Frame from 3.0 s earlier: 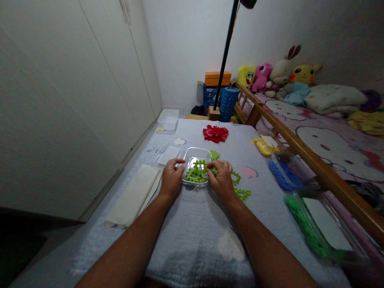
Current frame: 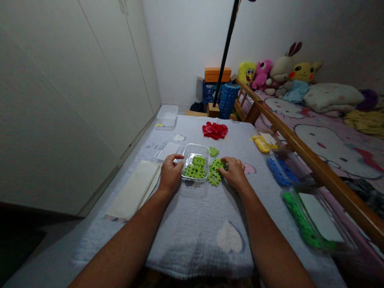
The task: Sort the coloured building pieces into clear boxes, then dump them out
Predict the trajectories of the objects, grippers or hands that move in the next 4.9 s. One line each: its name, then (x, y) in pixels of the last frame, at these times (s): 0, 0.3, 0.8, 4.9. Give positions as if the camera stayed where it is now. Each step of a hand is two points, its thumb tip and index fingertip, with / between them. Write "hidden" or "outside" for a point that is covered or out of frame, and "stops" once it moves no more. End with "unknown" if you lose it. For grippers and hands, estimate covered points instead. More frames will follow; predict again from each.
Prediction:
light green square building piece: (218, 166) (219, 165) (222, 163) (200, 160)
right hand: (220, 168)/(220, 162) (223, 166)/(221, 160) (226, 158)/(228, 158) (215, 169)/(214, 165)

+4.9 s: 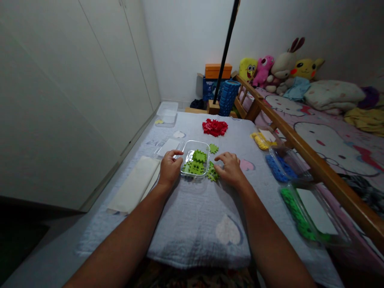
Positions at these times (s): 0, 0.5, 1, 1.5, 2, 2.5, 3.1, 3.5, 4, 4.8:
light green square building piece: (213, 174) (213, 175) (213, 153) (201, 158) (202, 158) (202, 158) (202, 158) hidden hidden hidden
light green square building piece: (212, 166) (212, 166) (212, 166) (212, 166) (212, 166) (212, 166) (222, 157) (203, 158) (200, 159) (200, 157)
right hand: (215, 165)/(213, 161) (215, 171)/(216, 169) (218, 156)/(221, 156) (207, 160)/(204, 159) (211, 159)/(207, 157) (216, 167)/(215, 161) (219, 161)/(222, 156) (205, 163)/(205, 155) (202, 163)/(200, 161) (201, 164)/(200, 158)

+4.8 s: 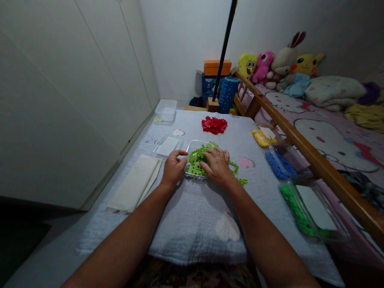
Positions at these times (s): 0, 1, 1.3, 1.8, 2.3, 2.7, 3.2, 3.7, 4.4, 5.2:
light green ring-shaped building piece: (233, 168) (230, 167) (227, 158) (203, 156) (198, 158) (197, 158) (197, 158) hidden hidden hidden
light green flat building piece: (242, 182) (242, 182) (242, 182) (242, 182) (242, 182) (242, 182) (235, 179) (205, 154) (199, 156) (199, 156)
right hand: (200, 162)/(200, 156) (229, 168)/(230, 163) (228, 155)/(227, 155) (209, 157)/(207, 157) (205, 160)/(201, 159) (229, 163)/(227, 161) (238, 184)/(235, 181) (209, 163)/(203, 158) (212, 145)/(207, 141) (213, 150)/(214, 145)

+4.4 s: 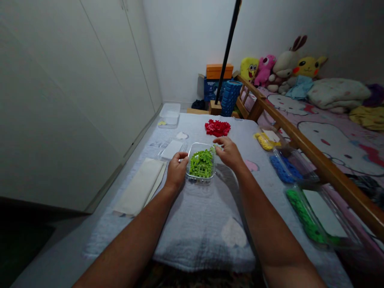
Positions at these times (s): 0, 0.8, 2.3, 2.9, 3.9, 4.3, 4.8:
clear lid with white label: (172, 149) (172, 149) (172, 149) (174, 148) (176, 142) (195, 140) (208, 151)
small light green building piece: hidden (220, 150) (203, 156) (204, 156) (204, 156) (204, 156) hidden
left hand: (188, 158)/(188, 156) (189, 162)/(188, 156) (187, 158)/(186, 155) (180, 163)/(179, 158) (176, 156)/(176, 156) (188, 156)/(187, 158) (211, 173)/(208, 176)
right hand: (216, 149)/(210, 144) (217, 153)/(217, 148) (207, 161)/(203, 155) (213, 162)/(211, 156) (220, 165)/(217, 163) (222, 158)/(222, 154) (220, 156)/(227, 145)

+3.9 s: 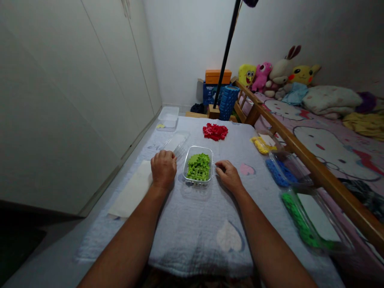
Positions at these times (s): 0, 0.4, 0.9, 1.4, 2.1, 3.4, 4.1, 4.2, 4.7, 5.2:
clear lid with white label: (174, 145) (192, 143) (205, 154) (205, 159) (213, 161) (202, 146) (202, 155) (201, 156) (200, 162) (200, 160)
left hand: (174, 158)/(174, 158) (185, 159)/(184, 161) (208, 176)/(205, 179) (189, 161)/(187, 155) (209, 182)/(206, 171) (199, 164)/(190, 166) (189, 161)/(184, 173) (189, 163)/(183, 174) (189, 163)/(181, 171) (189, 163)/(187, 164)
right hand: (217, 168)/(214, 166) (218, 161)/(219, 157) (217, 159)/(224, 149) (221, 162)/(224, 151) (227, 157)/(231, 151) (209, 163)/(215, 153) (214, 166)/(215, 156) (214, 167)/(214, 157) stops

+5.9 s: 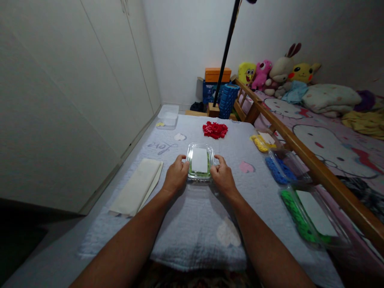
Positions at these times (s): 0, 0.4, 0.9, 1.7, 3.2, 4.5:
left hand: (188, 162)/(188, 159) (191, 161)/(190, 158) (191, 162)/(189, 155) (199, 165)/(193, 156) unknown

